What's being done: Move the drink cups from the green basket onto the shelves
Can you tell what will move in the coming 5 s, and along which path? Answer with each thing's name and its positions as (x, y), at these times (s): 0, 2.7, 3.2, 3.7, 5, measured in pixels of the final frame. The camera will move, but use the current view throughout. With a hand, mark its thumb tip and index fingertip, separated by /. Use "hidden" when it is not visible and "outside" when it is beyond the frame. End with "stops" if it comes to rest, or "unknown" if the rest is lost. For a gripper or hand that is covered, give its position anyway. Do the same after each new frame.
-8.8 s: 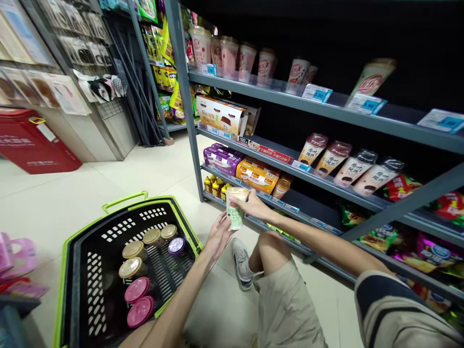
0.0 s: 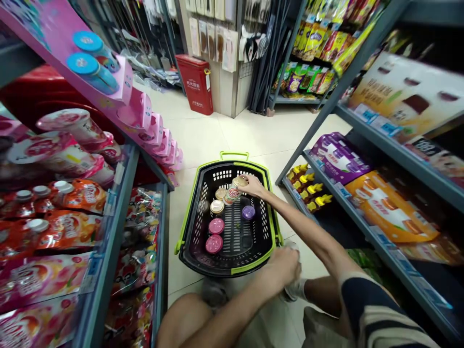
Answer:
yellow milk tea cup: (218, 209) (218, 209) (218, 209) (222, 204) (343, 218)

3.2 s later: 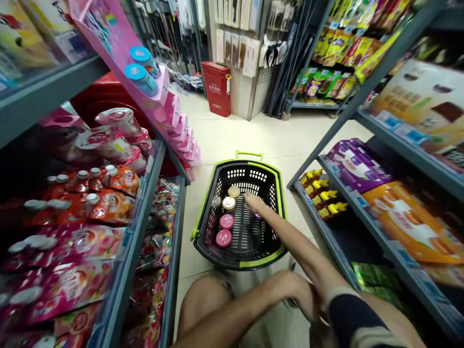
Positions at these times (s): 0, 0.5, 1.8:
yellow milk tea cup: (229, 205) (235, 200) (367, 222)
right hand: (245, 204)/(242, 197) (236, 211)/(232, 195) (337, 209)/(331, 188)

